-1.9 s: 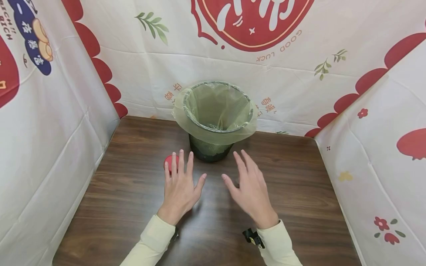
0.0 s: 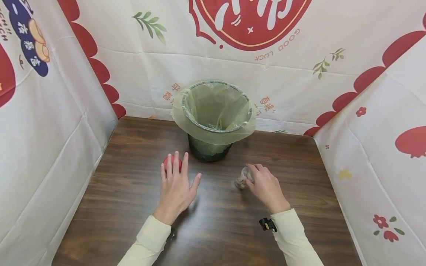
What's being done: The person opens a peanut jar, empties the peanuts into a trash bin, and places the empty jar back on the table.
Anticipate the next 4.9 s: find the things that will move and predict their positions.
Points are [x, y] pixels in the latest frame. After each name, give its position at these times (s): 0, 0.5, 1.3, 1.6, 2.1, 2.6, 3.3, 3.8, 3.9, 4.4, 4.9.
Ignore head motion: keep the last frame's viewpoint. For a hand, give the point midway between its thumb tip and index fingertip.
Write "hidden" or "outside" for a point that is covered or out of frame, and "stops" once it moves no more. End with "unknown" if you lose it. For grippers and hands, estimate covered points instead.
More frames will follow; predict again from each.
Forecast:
clear plastic jar: [242, 180] [237, 175] [213, 170] [207, 174] [207, 176] [206, 174] [206, 175] stops
translucent round lid: [247, 174] [245, 170] [228, 166] [219, 171] [217, 172] [217, 172] [217, 172] [218, 174] stops
left hand: [200, 163] [199, 159] [215, 168] [219, 172] [218, 175] stops
right hand: [253, 173] [249, 168] [230, 164] [222, 169] [220, 170] [221, 168] [220, 170] [219, 173] [219, 172] [221, 171] [220, 175]

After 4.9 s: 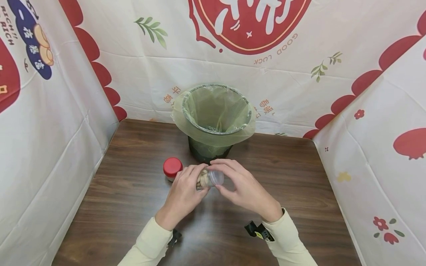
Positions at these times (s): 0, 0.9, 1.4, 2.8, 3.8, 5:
clear plastic jar: [205, 179] [205, 177] [205, 178] [207, 180] [198, 173] [191, 171]
translucent round lid: [217, 177] [218, 175] [216, 176] [229, 173] [282, 159] [274, 185]
left hand: [214, 177] [214, 176] [214, 176] [215, 181] [208, 173] [201, 170]
right hand: [219, 176] [220, 174] [218, 176] [230, 174] [286, 158] [280, 184]

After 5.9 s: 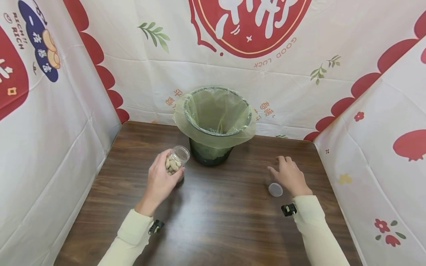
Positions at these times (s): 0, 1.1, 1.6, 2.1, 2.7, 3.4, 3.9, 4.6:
clear plastic jar: [176, 160] [173, 122] [184, 110] [192, 100] [190, 75] [198, 75] [203, 80] [209, 85]
left hand: [185, 159] [182, 120] [191, 110] [198, 101] [194, 75] [202, 73] [202, 75] [210, 81]
right hand: [280, 164] [263, 108] [254, 100] [253, 102] stops

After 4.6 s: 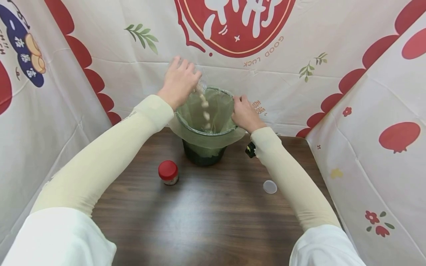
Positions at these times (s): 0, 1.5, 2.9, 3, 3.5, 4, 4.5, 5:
clear plastic jar: [199, 86] [200, 74] [201, 88] [201, 91] [200, 88] [196, 81] [195, 75] [180, 71]
left hand: [199, 81] [197, 73] [199, 81] [197, 85] [196, 83] [194, 76] [192, 69] [181, 65]

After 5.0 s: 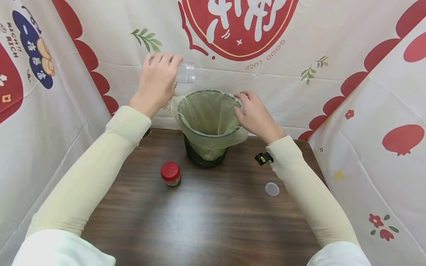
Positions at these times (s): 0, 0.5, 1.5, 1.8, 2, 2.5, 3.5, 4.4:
clear plastic jar: [183, 73] [165, 79] [146, 131] [142, 147] [141, 155] [142, 166] [140, 171] [139, 170]
left hand: [184, 68] [169, 80] [154, 131] [150, 148] [150, 156] [150, 165] [147, 165] [157, 146]
right hand: [241, 101] [243, 112] [248, 145] [249, 152] [250, 155] [248, 163] [245, 162] [202, 162]

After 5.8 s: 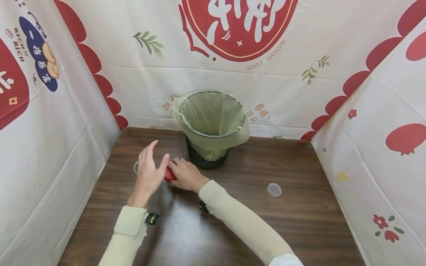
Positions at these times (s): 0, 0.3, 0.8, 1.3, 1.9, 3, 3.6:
red-lidded peanut jar: [170, 175] [175, 172] [192, 165] [201, 160] [195, 163] stops
left hand: [169, 148] [167, 145] [173, 145] [191, 157] [201, 167] [197, 162] [198, 165]
right hand: [175, 173] [180, 169] [197, 162] [207, 156] [204, 159] [205, 158] [205, 164]

